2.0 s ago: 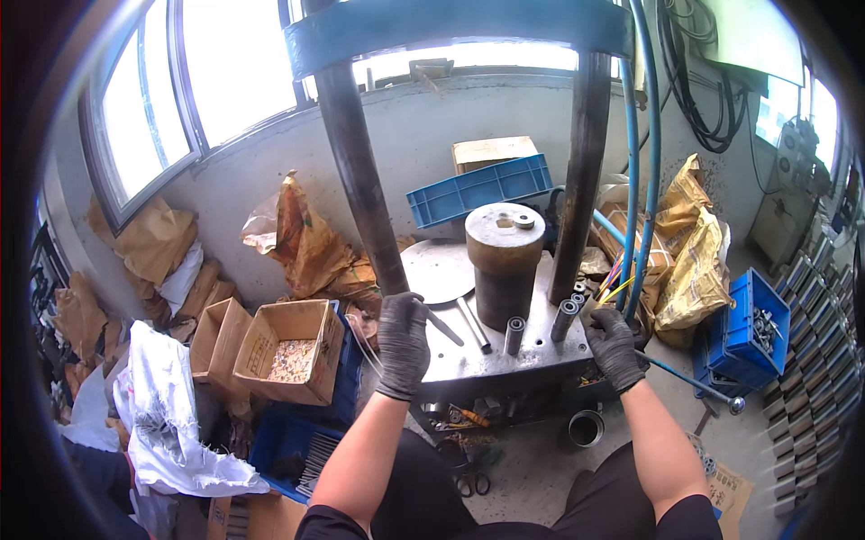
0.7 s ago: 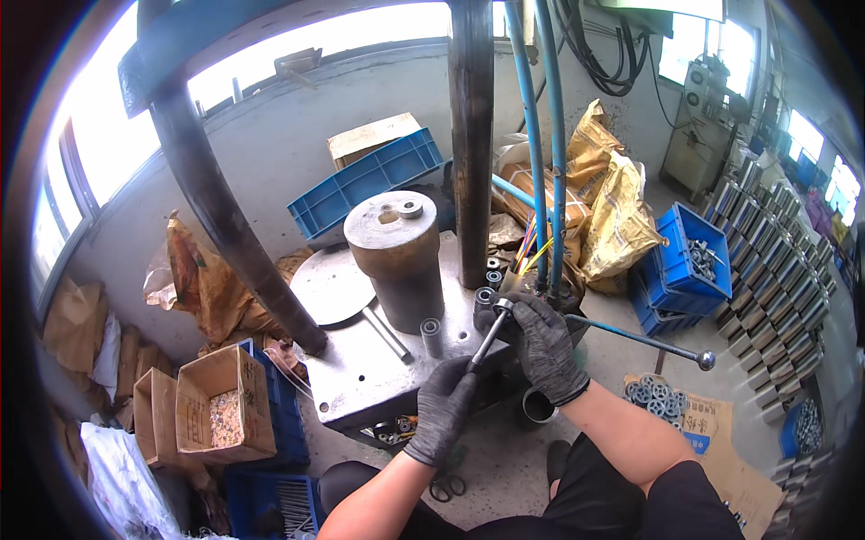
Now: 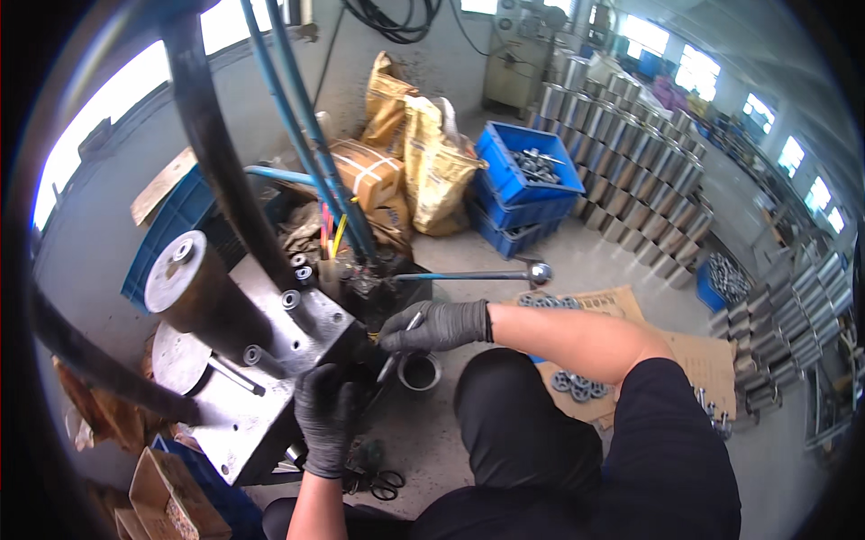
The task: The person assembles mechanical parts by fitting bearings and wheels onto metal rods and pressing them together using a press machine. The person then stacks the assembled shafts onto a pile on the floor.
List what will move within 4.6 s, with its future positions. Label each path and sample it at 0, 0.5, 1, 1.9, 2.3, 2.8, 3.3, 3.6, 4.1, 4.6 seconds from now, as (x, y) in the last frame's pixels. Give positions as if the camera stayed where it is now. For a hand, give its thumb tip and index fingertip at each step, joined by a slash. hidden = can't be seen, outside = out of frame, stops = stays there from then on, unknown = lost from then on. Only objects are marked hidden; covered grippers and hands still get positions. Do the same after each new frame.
steel shaft rod: (400, 346) (599, 394) (600, 383) hidden hidden hidden hidden (585, 381) (594, 384) (603, 397)
left hand: (348, 389)/(332, 373) (357, 409)/(353, 396) (385, 443)/(380, 432) (396, 443)/(388, 432) (396, 449)/(389, 440) (404, 447)/(394, 438) (397, 453)/(388, 444) (395, 453)/(387, 443) (388, 453)/(381, 446) (399, 450)/(394, 441)
right hand: (392, 346)/(386, 349) (606, 374)/(598, 383) (615, 371)/(609, 378) (556, 398)/(563, 390) (570, 382)/(572, 374) (561, 393)/(563, 380) (562, 401)/(564, 383) (564, 400)/(564, 379) (564, 397)/(570, 380) (563, 386)/(577, 373)

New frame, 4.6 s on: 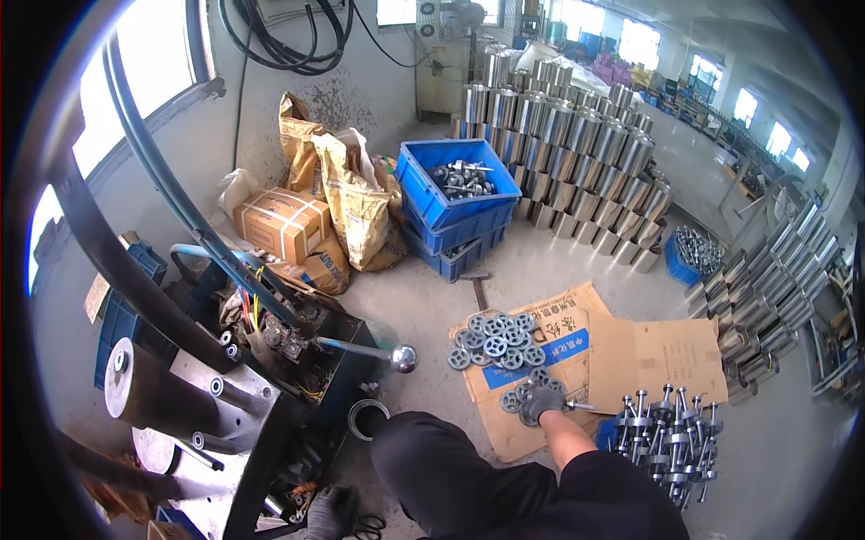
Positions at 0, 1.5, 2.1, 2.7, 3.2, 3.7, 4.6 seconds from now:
steel shaft rod: (570, 406) (265, 492) (258, 476) (238, 479) (94, 405) (104, 337) (104, 347)
small ball bearing: (572, 405) (245, 481) (244, 471) (217, 471) (81, 394) (88, 312) (92, 332)
spoked metal wheel: (546, 400) (313, 535) (305, 491) (280, 489) (110, 408) (126, 359) (119, 363)
long steel sleeve tube: (199, 455) (199, 455) (199, 455) (180, 456) (57, 360) (71, 260) (75, 286)
blue press lever with ball knob: (362, 350) (362, 350) (335, 354) (340, 347) (340, 347) (343, 346) (375, 363)
left hand: (356, 503)/(350, 494) (283, 502)/(299, 492) (275, 476)/(285, 476) (250, 475)/(261, 472) (102, 396)/(99, 393) (114, 338)/(110, 342) (104, 339)/(106, 336)
right hand: (525, 403)/(539, 386) (325, 539)/outside (388, 390)/(368, 360) (381, 380)/(364, 354) (381, 396)/(365, 367) (383, 397)/(372, 365) (448, 424)/(456, 412)

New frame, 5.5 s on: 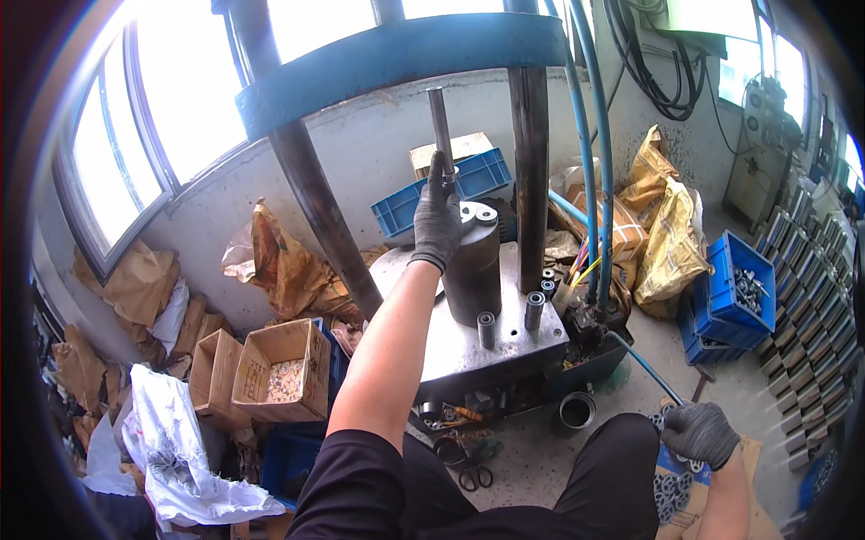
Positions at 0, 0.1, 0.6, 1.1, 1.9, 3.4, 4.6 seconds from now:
small ball bearing: (450, 174) (450, 175) (450, 175) (448, 176) (446, 180) (451, 187) (455, 194)
long steel sleeve tube: (441, 127) (441, 128) (441, 126) (438, 132) (439, 136) (442, 147) (446, 155)
blue press lever with ball knob: (650, 371) (650, 371) (650, 371) (650, 363) (658, 320) (652, 367) (652, 363)
left hand: (453, 202)/(435, 154) (451, 201)/(435, 153) (446, 195)/(433, 151) (448, 194)/(430, 153) (449, 184)/(446, 177) (444, 185)/(451, 182) (446, 194)/(455, 187)
right hand: (666, 435)/(673, 431) (666, 435)/(674, 431) (668, 437)/(677, 434) (677, 417)/(673, 405) (689, 292)/(683, 275) (673, 431)/(678, 429) (679, 426)/(675, 416)

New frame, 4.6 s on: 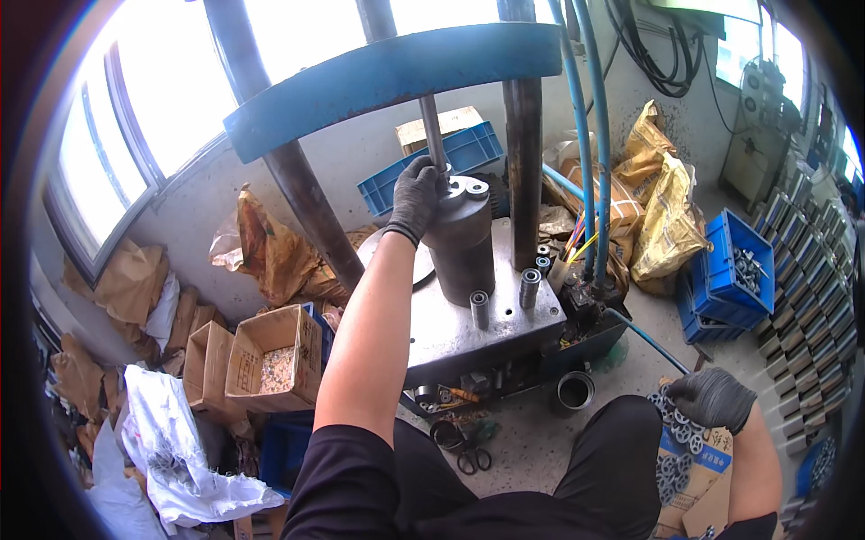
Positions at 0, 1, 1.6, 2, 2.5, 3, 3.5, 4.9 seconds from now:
spoked metal wheel: (447, 189) (454, 190) (443, 195) (443, 195) (443, 195) (443, 190) (453, 196) (436, 166)
long steel sleeve tube: (432, 128) (439, 122) (432, 127) (432, 127) (432, 127) (427, 122) (436, 126) (358, 144)
blue press lever with ball knob: (654, 344) (648, 262) (657, 266) (645, 327) (686, 340) (686, 340) (686, 340) hidden
left hand: (433, 169)/(443, 161) (434, 162)/(429, 153) (482, 306)/(481, 294) (479, 322)/(473, 311) (532, 357)/(535, 336) (448, 151)/(436, 152) (453, 177)/(442, 164) (431, 157)/(412, 157)
right hand: (680, 410)/(676, 400) (667, 170)/(670, 167) (680, 189)/(679, 183) (686, 311)/(686, 300) (534, 386)/(535, 362) (540, 355)/(541, 343) (486, 192)/(485, 180) (535, 258)/(530, 251)

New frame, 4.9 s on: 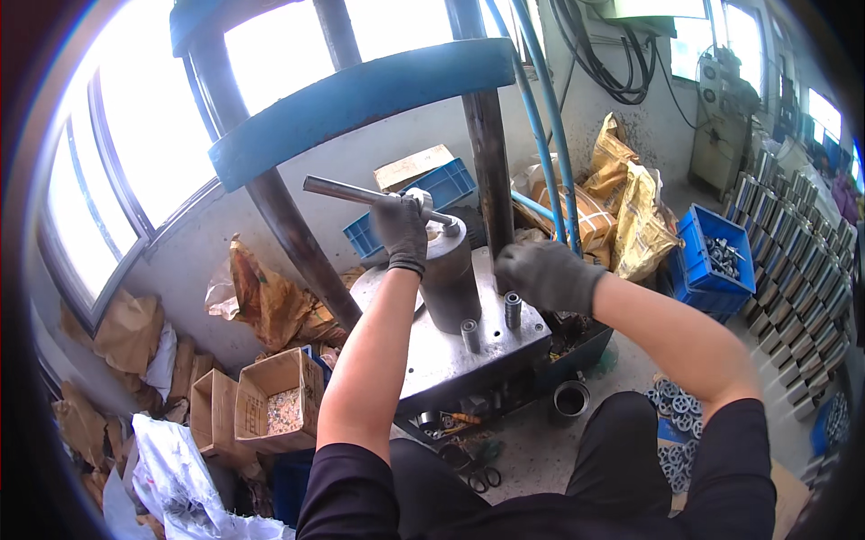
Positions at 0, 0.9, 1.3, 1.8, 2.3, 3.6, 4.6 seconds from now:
steel shaft rod: (422, 211) (424, 207) (428, 203) (429, 197) (432, 196) (436, 197) (441, 198)
spoked metal wheel: (418, 205) (419, 197) (422, 193) (429, 182) (432, 178) (437, 179) (440, 178)
long steel sleeve tube: (346, 192) (358, 166) (364, 156) (392, 122) (408, 118) (413, 116) (419, 116)
blue press lever with ball knob: hidden (635, 274) (633, 273) (630, 273) (651, 303) (646, 334) (642, 276)
left hand: (412, 198)/(395, 200) (418, 188)/(403, 185) (420, 183)/(406, 178) (427, 167)/(415, 164) (432, 163)/(424, 159) (437, 163)/(426, 158) (442, 164)/(430, 158)
right hand: (515, 280)/(510, 274) (622, 200)/(628, 200) (621, 197)/(625, 196) (621, 203)/(621, 198) (665, 291)/(662, 274) (669, 388)/(664, 382) (644, 205)/(641, 192)

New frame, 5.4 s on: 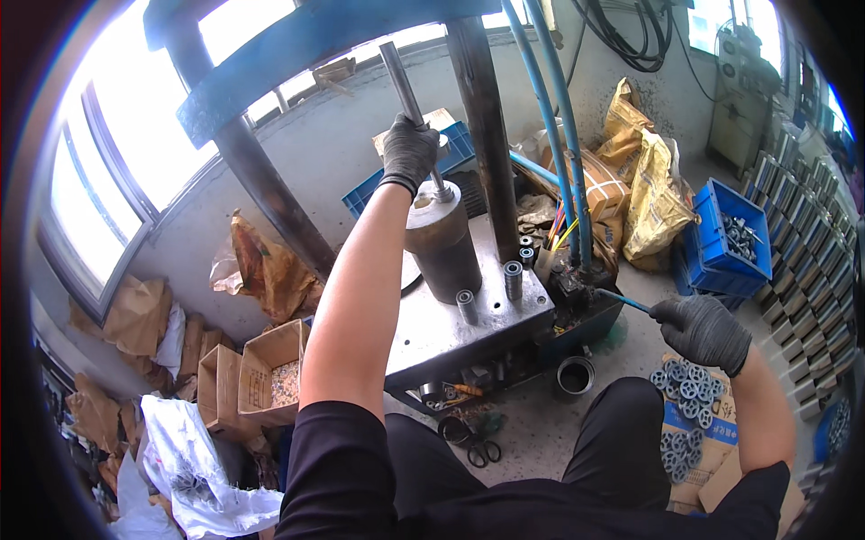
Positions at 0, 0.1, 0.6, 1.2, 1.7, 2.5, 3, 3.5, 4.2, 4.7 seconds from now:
steel shaft rod: (431, 166) (430, 166) (431, 167) (431, 164) (430, 167) (418, 168) (404, 170) hidden hidden hidden
spoked metal wheel: (431, 144) (430, 144) (431, 145) (433, 145) (432, 148) (418, 149) (398, 153) hidden hidden hidden
long steel sleeve tube: (403, 82) (401, 83) (403, 82) (401, 81) (401, 83) (383, 86) (368, 92) hidden hidden hidden
blue press lever with ball knob: (635, 304) (636, 309) (642, 318) (644, 319) (642, 322) (635, 286) (621, 246) (616, 240) (635, 291) (631, 290)
left hand: (431, 129)/(420, 127) (430, 130)/(419, 127) (431, 129)/(421, 126) (430, 130)/(421, 126) (428, 131)/(419, 127) (431, 132)/(423, 133) (393, 132)/(391, 130) (417, 271)/(412, 266) (458, 351)/(458, 340) (510, 384)/(521, 380)
right hand: (668, 328)/(660, 317) (670, 342)/(663, 333) (672, 372)/(666, 360) (671, 373)/(664, 360) (671, 379)/(666, 370) (673, 248)/(677, 244) (608, 155)/(611, 155) (617, 170)/(618, 167) (669, 256)/(668, 255) (563, 382)/(544, 382)

